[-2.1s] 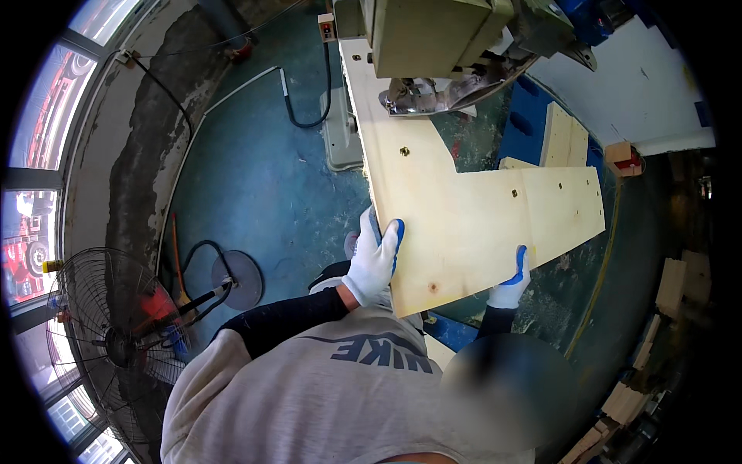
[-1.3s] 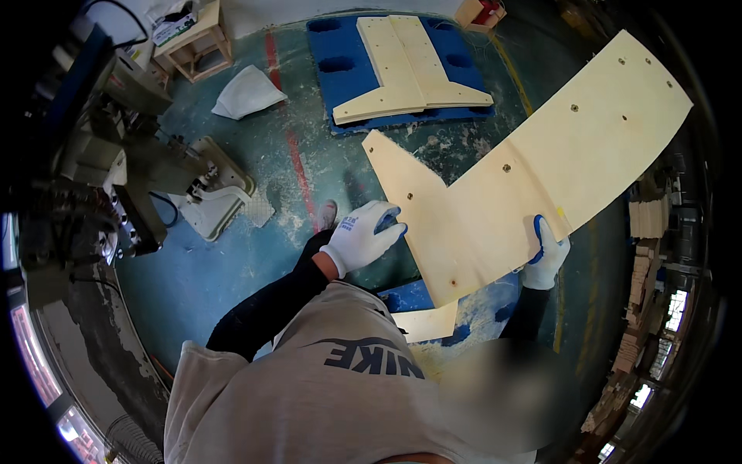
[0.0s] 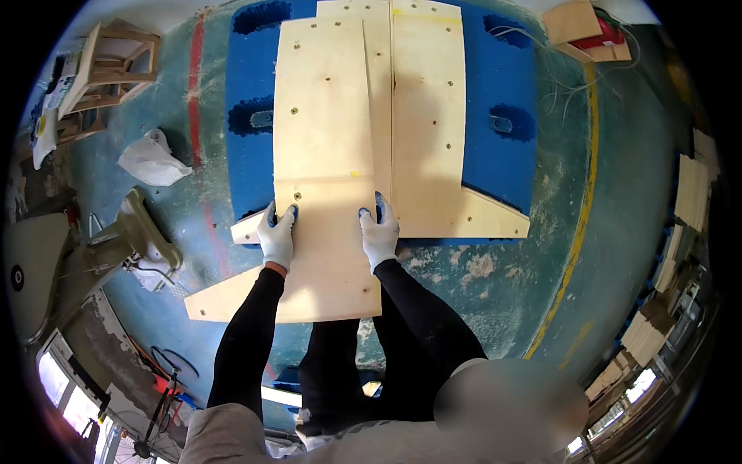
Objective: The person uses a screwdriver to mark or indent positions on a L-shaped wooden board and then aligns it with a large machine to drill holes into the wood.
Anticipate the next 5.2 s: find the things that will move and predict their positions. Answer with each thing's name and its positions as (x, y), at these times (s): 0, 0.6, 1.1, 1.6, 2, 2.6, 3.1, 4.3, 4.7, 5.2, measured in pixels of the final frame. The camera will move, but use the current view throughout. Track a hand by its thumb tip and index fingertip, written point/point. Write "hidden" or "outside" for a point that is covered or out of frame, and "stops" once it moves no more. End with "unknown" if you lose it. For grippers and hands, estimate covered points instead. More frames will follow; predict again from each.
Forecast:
L-shaped plywood board: (327, 186) (353, 131) (354, 133) (359, 129) (357, 133) (329, 147) stops
L-shaped plywood board: (282, 397) (282, 397) (282, 397) (282, 397) (282, 397) (282, 397) (282, 397) (292, 423) outside outside
left hand: (293, 205)/(286, 196) (322, 122)/(299, 114) (322, 110)/(305, 105) (326, 84)/(319, 83) (323, 136)/(315, 133) (310, 299)/(307, 292) (335, 405)/(339, 400) (287, 415)/(282, 412) outside outside
right hand: (364, 209)/(376, 192) (452, 116)/(476, 110) (470, 105)/(476, 101) (467, 82)/(461, 80) (461, 125)/(458, 122) (425, 237)/(432, 213) (319, 366)/(322, 350) (296, 408)/(298, 400) (229, 458)/(223, 450) outside

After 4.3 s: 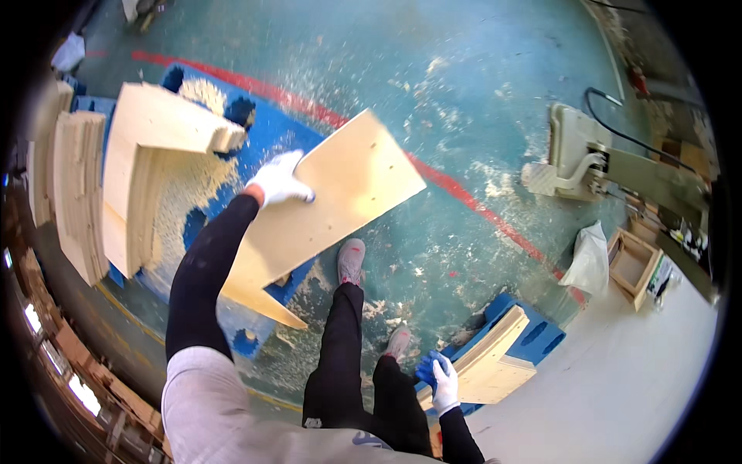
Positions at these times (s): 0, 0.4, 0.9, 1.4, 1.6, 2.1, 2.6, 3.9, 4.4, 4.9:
L-shaped plywood board: (304, 220) (483, 341) (540, 411) (527, 413) (539, 438) outside (614, 352) (652, 305) (650, 308) (656, 302)
left hand: (307, 190)/(302, 158) outside (548, 447)/(566, 432) outside/(544, 459) outside (631, 419)/(629, 405) unknown
right hand: (435, 361)/(432, 353) (554, 392)/(563, 366) outside/(586, 452) outside outside outside (598, 418)/(595, 398) (651, 373)/(648, 356) (644, 388)/(639, 371) (644, 399)/(637, 382)

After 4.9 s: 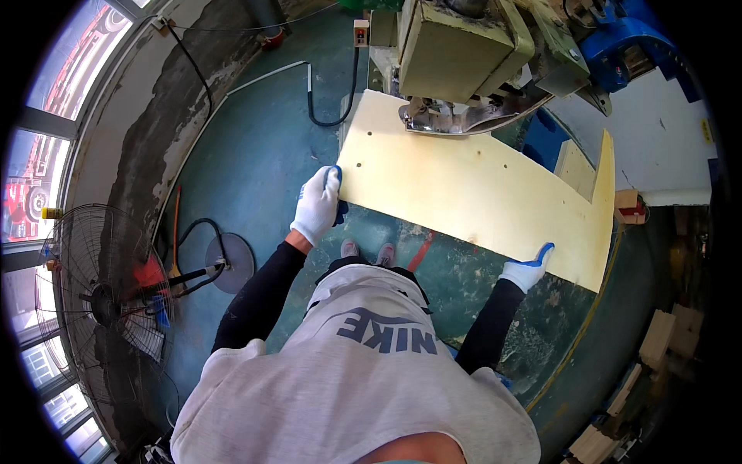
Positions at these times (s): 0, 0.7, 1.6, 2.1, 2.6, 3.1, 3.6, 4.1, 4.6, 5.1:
L-shaped plywood board: (493, 197) (501, 206) (494, 217) (496, 219) (507, 205) (511, 210) (484, 234) (434, 193) (435, 186) (434, 187)
left hand: (340, 169)/(347, 180) (364, 154)/(367, 158) (364, 154)/(369, 165) (366, 152)/(366, 164) (386, 127)/(386, 138) (387, 128)/(387, 139) (312, 195)/(317, 200) (245, 134)/(250, 130) (271, 117)/(263, 100) (266, 101)/(265, 89)
right hand: (553, 248)/(546, 231) (556, 263)/(550, 249) (544, 293)/(539, 278) (536, 301)/(535, 285) (547, 284)/(546, 269) (548, 280)/(546, 266) (531, 293)/(525, 275) (474, 243)/(468, 225) (475, 231)/(468, 216) (516, 262)/(510, 242)

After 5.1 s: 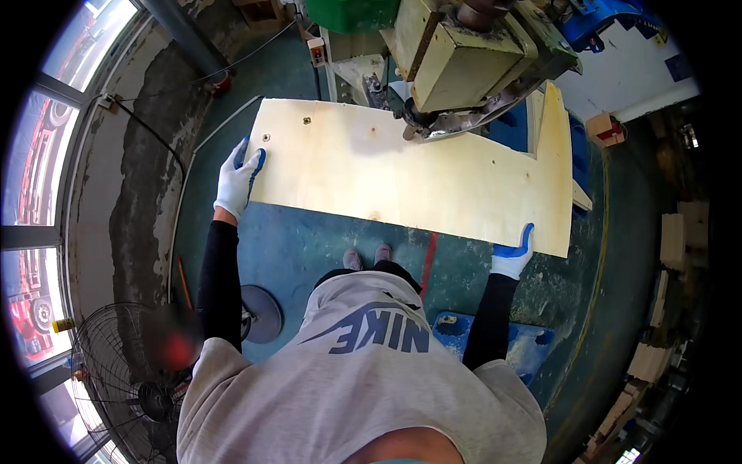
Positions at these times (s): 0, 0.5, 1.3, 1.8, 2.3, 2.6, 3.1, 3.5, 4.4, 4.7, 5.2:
L-shaped plywood board: (446, 186) (420, 200) (381, 168) (382, 171) (389, 168) (365, 215) (322, 223) (315, 208) (313, 202) (312, 196) (313, 203)
left hand: (256, 150)/(248, 138) (280, 211)/(289, 199) (226, 183)/(234, 170) (306, 187)/(324, 179) (311, 176)/(321, 169) (268, 221)/(276, 212) (209, 232)/(218, 219) (218, 221)/(226, 209) (218, 204)/(224, 193) (216, 201)/(223, 191) (257, 215)/(268, 200)
right hand: (533, 227)/(521, 211) (516, 245)/(503, 230) (465, 207)/(454, 195) (458, 209)/(448, 197) (543, 191)/(529, 185) (495, 206)/(491, 199) (450, 195)/(443, 195) (434, 180)/(431, 175) (430, 180)/(425, 174) stops

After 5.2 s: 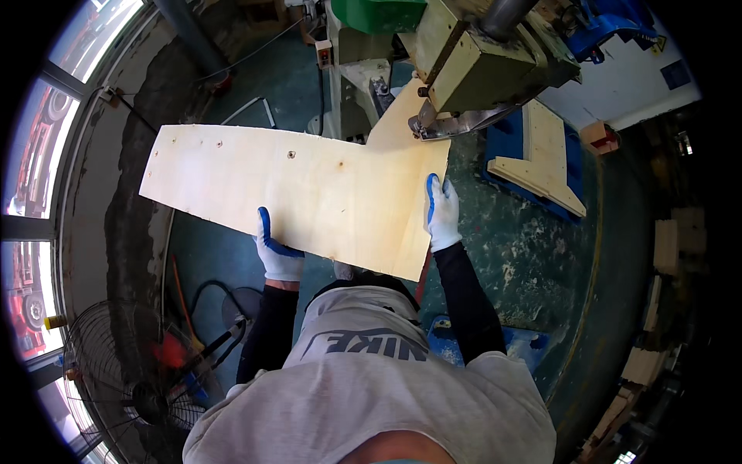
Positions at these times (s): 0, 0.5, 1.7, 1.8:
L-shaped plywood board: (319, 200) (231, 240) (238, 238) (238, 245)
left hand: (262, 210)/(272, 195) (165, 228)/(173, 215) (178, 235)/(186, 225) (178, 239)/(187, 229)
right hand: (435, 175)/(427, 174) (396, 174)/(390, 166) (394, 170)/(381, 166) (393, 176)/(381, 171)

